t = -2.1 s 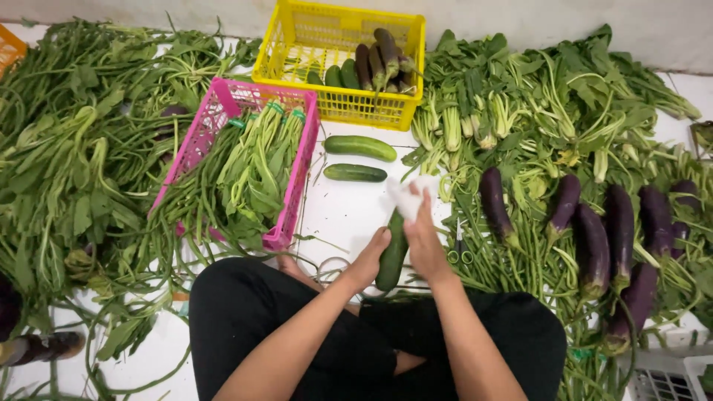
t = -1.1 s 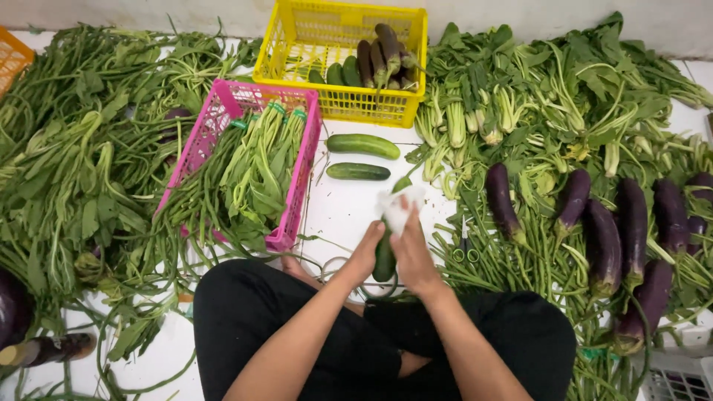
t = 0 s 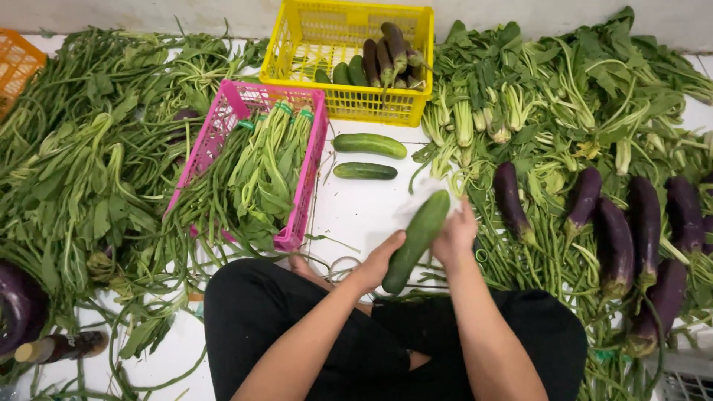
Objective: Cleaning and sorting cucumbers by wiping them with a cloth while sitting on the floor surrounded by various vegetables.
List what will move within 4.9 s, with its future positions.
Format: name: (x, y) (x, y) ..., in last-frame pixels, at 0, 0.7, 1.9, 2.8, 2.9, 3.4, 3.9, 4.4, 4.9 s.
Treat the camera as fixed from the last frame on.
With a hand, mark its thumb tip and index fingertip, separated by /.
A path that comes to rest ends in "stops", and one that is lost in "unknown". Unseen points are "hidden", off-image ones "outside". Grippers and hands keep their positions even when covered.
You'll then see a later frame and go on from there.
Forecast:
large dark green cucumber: (417, 241) (422, 245) (421, 245) (408, 240) (399, 242) (409, 241) (397, 223) (423, 237) (426, 253)
white wiping cloth: (429, 198) (457, 201) (459, 192) (417, 199) (409, 209) (424, 204) (394, 218) (442, 192) (441, 206)
left hand: (407, 232)/(408, 227) (413, 236)/(416, 231) (412, 236)/(417, 238) (414, 247)/(401, 228) (408, 239)/(401, 223) (418, 248)/(404, 227) (401, 241)/(396, 219) (414, 241)/(407, 226) (418, 242)/(412, 242)
right hand: (470, 203)/(449, 198) (501, 200)/(464, 183) (499, 193)/(476, 178) (417, 216)/(413, 195) (404, 226)/(397, 204) (420, 221)/(413, 201) (397, 243)/(385, 219) (461, 198)/(443, 192) (474, 200)/(448, 197)

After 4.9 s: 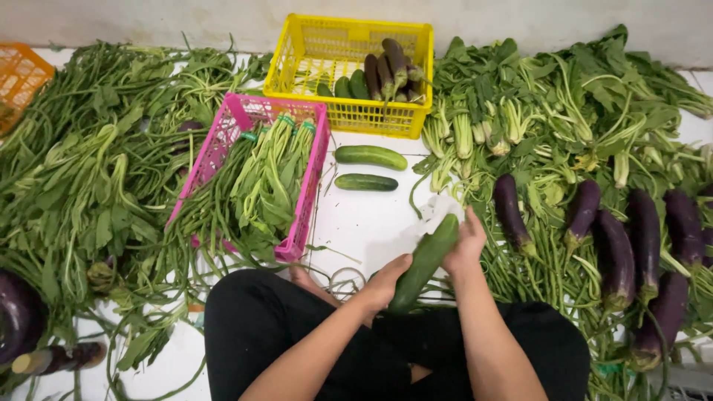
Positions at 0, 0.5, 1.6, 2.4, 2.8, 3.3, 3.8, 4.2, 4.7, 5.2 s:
large dark green cucumber: (424, 262) (417, 254) (403, 254) (406, 259) (384, 221) (391, 237) (401, 241) (384, 231) (407, 251) (411, 253)
white wiping cloth: (438, 215) (422, 218) (422, 207) (420, 206) (382, 245) (414, 231) (412, 222) (416, 240) (429, 213) (420, 217)
left hand: (416, 251)/(410, 251) (406, 243)/(409, 242) (399, 241)/(393, 241) (404, 249)/(404, 246) (377, 233)/(381, 230) (386, 234)/(388, 234) (393, 236)/(395, 237) (376, 227)/(380, 232) (398, 245)/(400, 246) (403, 240)/(402, 239)
right hand: (470, 208)/(445, 206) (459, 204)/(437, 200) (406, 219)/(414, 216) (413, 223)/(414, 204) (394, 280)/(382, 250) (399, 234)/(392, 239) (422, 213)/(410, 214) (413, 262)/(405, 261) (442, 215)/(429, 212) (446, 212)/(427, 210)

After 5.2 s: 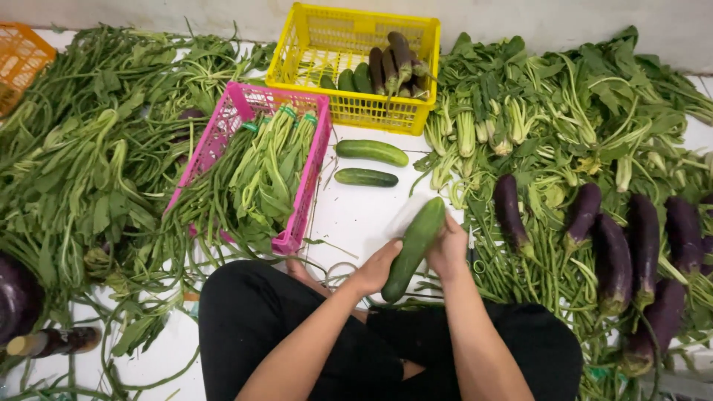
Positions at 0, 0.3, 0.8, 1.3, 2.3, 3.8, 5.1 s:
large dark green cucumber: (413, 248) (405, 252) (409, 253) (400, 239) (400, 241) (423, 234) (409, 239)
white wiping cloth: (423, 214) (414, 213) (418, 207) (397, 227) (419, 214) (450, 200) (426, 195)
left hand: (407, 234)/(405, 234) (400, 238)/(405, 237) (412, 247)/(403, 238) (396, 250)/(391, 244) (406, 252)/(394, 231) (414, 244)/(406, 229) (393, 232)/(406, 247)
right hand: (449, 209)/(431, 207) (415, 226)/(404, 211) (421, 225)/(413, 202) (399, 250)/(395, 223) (412, 233)/(408, 211) (460, 214)/(450, 205) (422, 213)/(428, 200)

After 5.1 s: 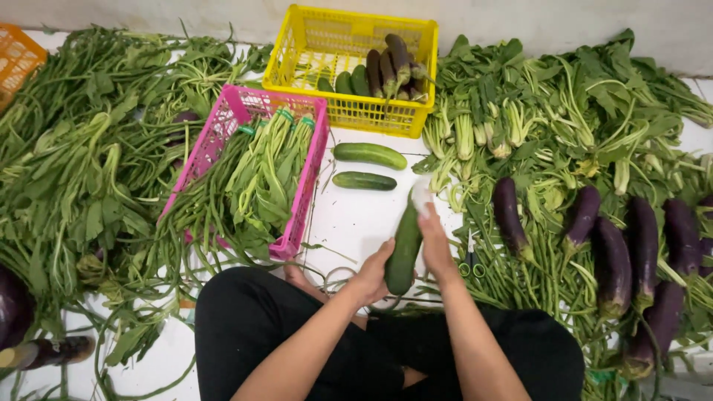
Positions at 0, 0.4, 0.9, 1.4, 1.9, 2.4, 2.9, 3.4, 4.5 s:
large dark green cucumber: (407, 242) (373, 221) (404, 234) (409, 244) (409, 250) (389, 210) (384, 250) (382, 224) (415, 242)
white wiping cloth: (422, 197) (396, 249) (430, 193) (403, 206) (423, 197) (382, 234) (401, 215) (408, 207) (412, 209)
left hand: (390, 236)/(404, 250) (357, 214)/(374, 225) (390, 232)/(398, 239) (396, 238)/(396, 236) (405, 241)/(407, 238) (383, 229)/(381, 224) (391, 239)/(386, 243) (379, 226)/(378, 220) (408, 236)/(406, 231)
right hand: (418, 216)/(424, 202) (386, 283)/(378, 271) (425, 216)/(431, 201) (467, 199)/(446, 230) (433, 203)/(435, 194) (372, 273)/(374, 234) (380, 248)/(386, 221) (383, 240)/(397, 216) (458, 210)/(428, 199)

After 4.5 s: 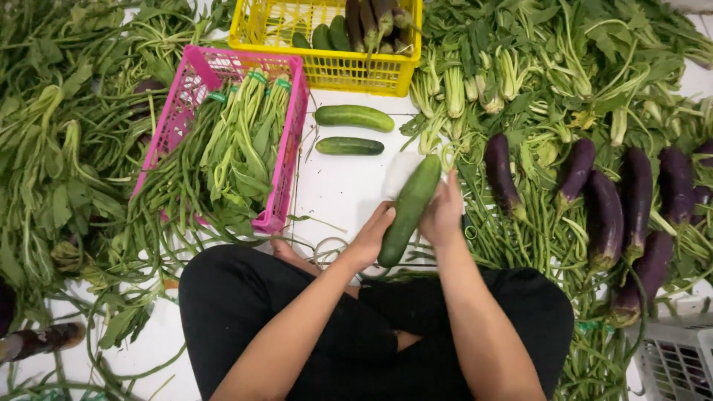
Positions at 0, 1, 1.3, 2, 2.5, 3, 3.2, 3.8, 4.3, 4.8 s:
large dark green cucumber: (409, 211) (379, 184) (394, 217) (398, 212) (383, 196) (409, 216) (395, 208) (385, 216) (409, 210) (404, 207)
white wiping cloth: (405, 175) (378, 192) (397, 164) (429, 149) (401, 163) (418, 163) (443, 168) (400, 183) (420, 170) (421, 167)
left hand: (401, 205)/(400, 198) (361, 199)/(372, 193) (389, 203)/(392, 199) (381, 207)/(396, 208) (372, 194)/(380, 190) (387, 214)/(398, 213) (377, 206)/(389, 203) (391, 227)/(382, 200) (405, 230)/(390, 210) (404, 227)/(391, 198)
right hand: (455, 175)/(422, 163) (378, 216)/(379, 185) (404, 181)/(408, 148) (427, 171)/(423, 157) (397, 188)/(402, 163) (451, 171)/(430, 166) (468, 171)/(444, 157) (392, 200)/(387, 186) (441, 172)/(431, 175) (430, 168)/(426, 168)

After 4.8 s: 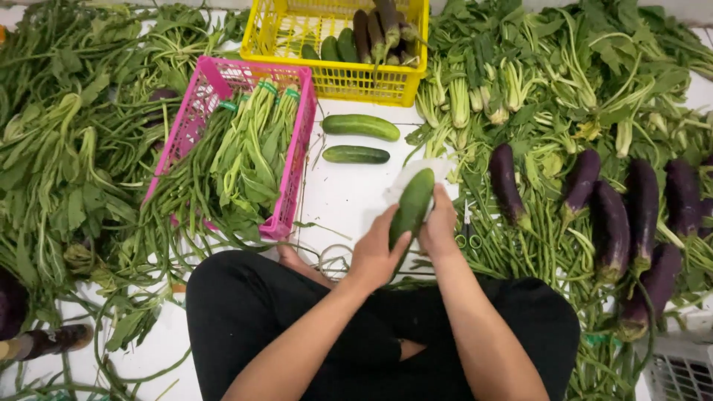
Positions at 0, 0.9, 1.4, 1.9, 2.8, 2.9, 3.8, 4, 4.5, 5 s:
large dark green cucumber: (409, 214) (361, 179) (364, 174) (389, 191) (346, 30) (341, 16) (339, 38) (346, 35) stops
white wiping cloth: (426, 175) (423, 198) (416, 215) stops
left hand: (409, 234)/(395, 205) (341, 185)/(346, 170) (350, 182)/(345, 167) (380, 206)/(374, 184) (396, 263)/(391, 232) (404, 264)/(391, 231) (400, 258)/(391, 227) (394, 253)/(389, 228) (385, 232)/(381, 218) (377, 215)/(380, 200)
right hand: (435, 175)/(431, 175) (437, 192)/(441, 181) (455, 186)/(447, 189) (391, 213)/(400, 198) (351, 43)/(361, 24) (349, 35)/(359, 16) (345, 42)/(355, 35) (372, 51)/(374, 51) (429, 224)/(430, 223) (433, 212)/(441, 206)

